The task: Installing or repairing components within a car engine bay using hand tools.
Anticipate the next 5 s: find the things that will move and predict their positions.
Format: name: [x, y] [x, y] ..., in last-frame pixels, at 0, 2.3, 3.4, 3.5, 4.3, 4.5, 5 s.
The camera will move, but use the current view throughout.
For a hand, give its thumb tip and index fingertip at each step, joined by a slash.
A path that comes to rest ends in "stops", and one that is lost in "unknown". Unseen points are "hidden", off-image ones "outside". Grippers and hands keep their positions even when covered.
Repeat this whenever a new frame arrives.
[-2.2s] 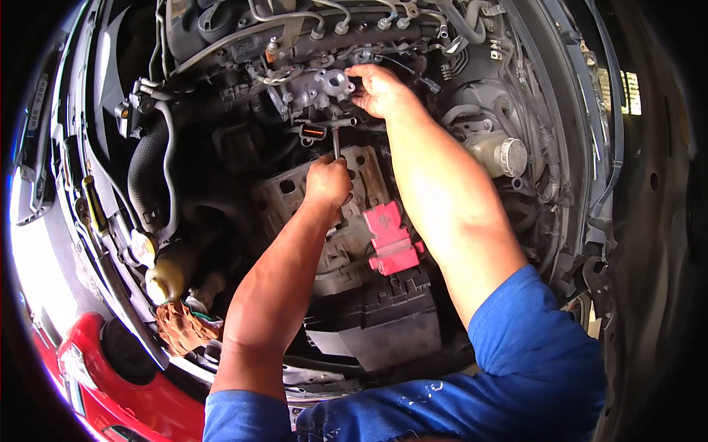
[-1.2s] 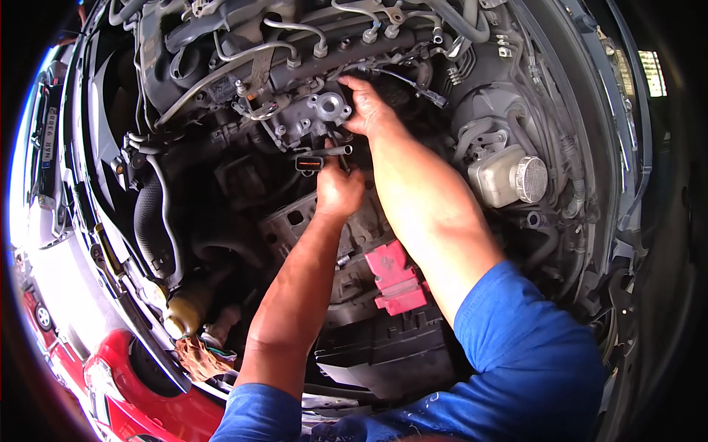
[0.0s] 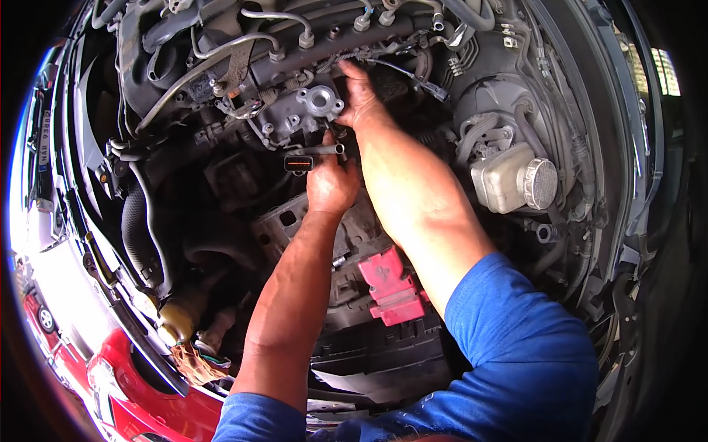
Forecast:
right hand: [339, 56]/[312, 63] [360, 58]/[333, 66] [362, 53]/[338, 60] stops

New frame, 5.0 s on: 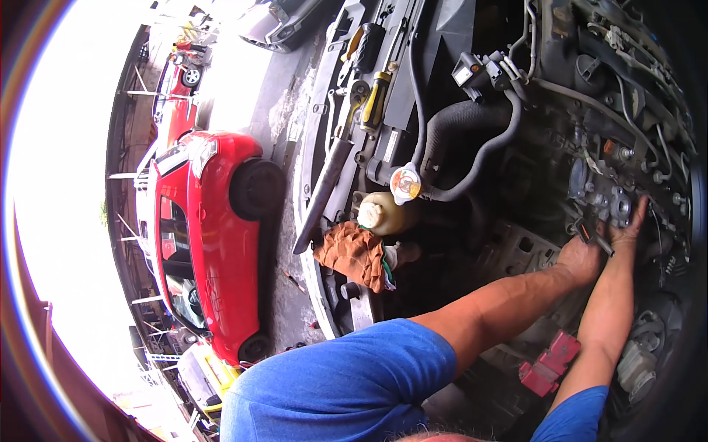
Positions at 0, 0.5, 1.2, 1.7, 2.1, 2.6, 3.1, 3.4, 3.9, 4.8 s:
right hand: [644, 191]/[628, 177] [643, 191]/[628, 177] [643, 191]/[630, 178] [643, 191]/[626, 180] [641, 190]/[622, 182] [640, 183]/[618, 169] stops

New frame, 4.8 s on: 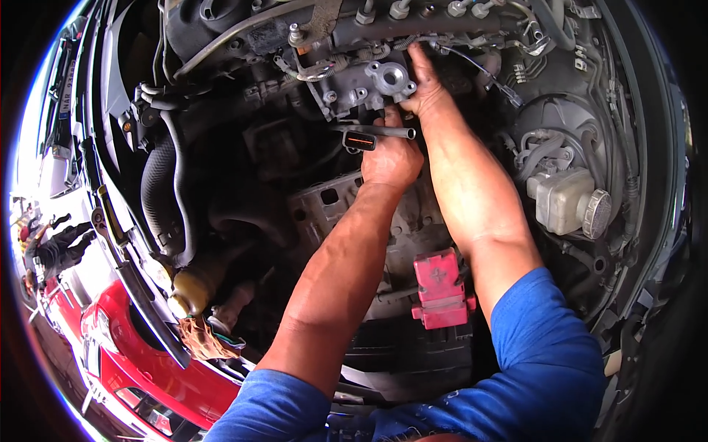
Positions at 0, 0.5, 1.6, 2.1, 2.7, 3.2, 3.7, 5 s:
left hand: [408, 135]/[384, 104] [407, 134]/[386, 111] [403, 132]/[385, 114] [406, 132]/[384, 115] [401, 130]/[378, 121] [404, 132]/[381, 118] [391, 128]/[372, 114] [394, 122]/[370, 122]
right hand: [410, 34]/[376, 44] [407, 33]/[369, 46] [399, 35]/[370, 48] [399, 36]/[372, 46] [397, 39]/[384, 48] [422, 60]/[435, 60] [675, 157]/[681, 139] [685, 191]/[685, 179]

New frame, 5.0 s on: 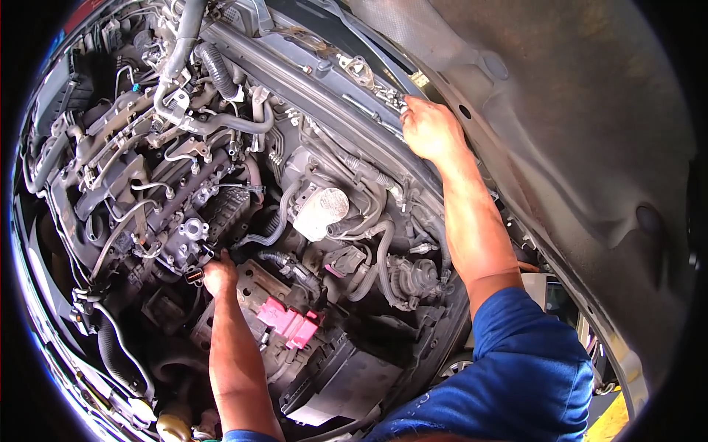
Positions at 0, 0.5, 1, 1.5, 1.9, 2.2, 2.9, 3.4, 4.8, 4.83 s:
small metal bolt: hidden [399, 108] [411, 118] [236, 236] [239, 204] [247, 191] [240, 171] stops
right hand: [408, 110]/[408, 102] [391, 110]/[411, 115] [404, 120]/[413, 118] [248, 224]/[243, 220] [245, 201]/[242, 203] [252, 188]/[246, 187] [239, 166]/[242, 168] stops

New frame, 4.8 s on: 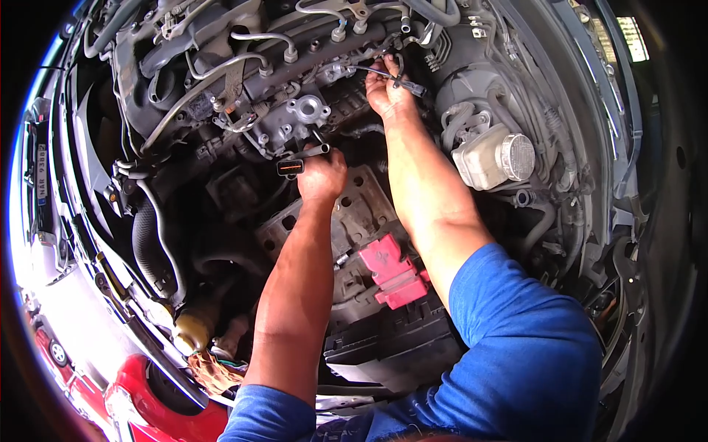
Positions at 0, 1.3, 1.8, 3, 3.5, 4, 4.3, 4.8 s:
left hand: [338, 149]/[320, 151] [374, 155]/[356, 141] [397, 93]/[387, 89] [401, 92]/[387, 88] [396, 94]/[384, 89] [396, 96]/[380, 80] [400, 95]/[384, 86] [407, 94]/[393, 89]

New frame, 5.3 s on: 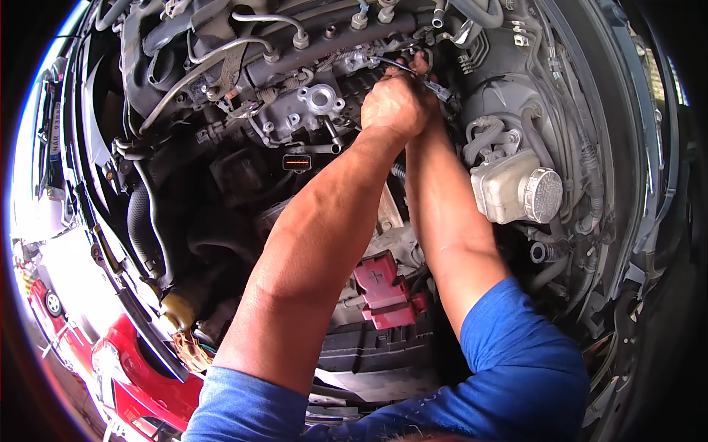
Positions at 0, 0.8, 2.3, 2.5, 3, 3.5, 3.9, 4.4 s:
metal socket extension tool: [333, 133] [333, 133] [315, 139] [329, 129] [313, 140] [321, 141] [321, 135] hidden
left hand: [407, 90]/[395, 85] [410, 95]/[396, 91] [340, 277]/[329, 262] [342, 205]/[336, 198] [293, 277]/[278, 257] [234, 341]/[202, 328] [238, 338]/[204, 322] [247, 336]/[213, 318]
right hand: [400, 55]/[394, 57] [415, 47]/[399, 63] [325, 145]/[338, 135] [337, 135]/[344, 131] [326, 139]/[330, 134] [330, 138]/[337, 135] [330, 136]/[339, 132] [353, 120]/[358, 113]

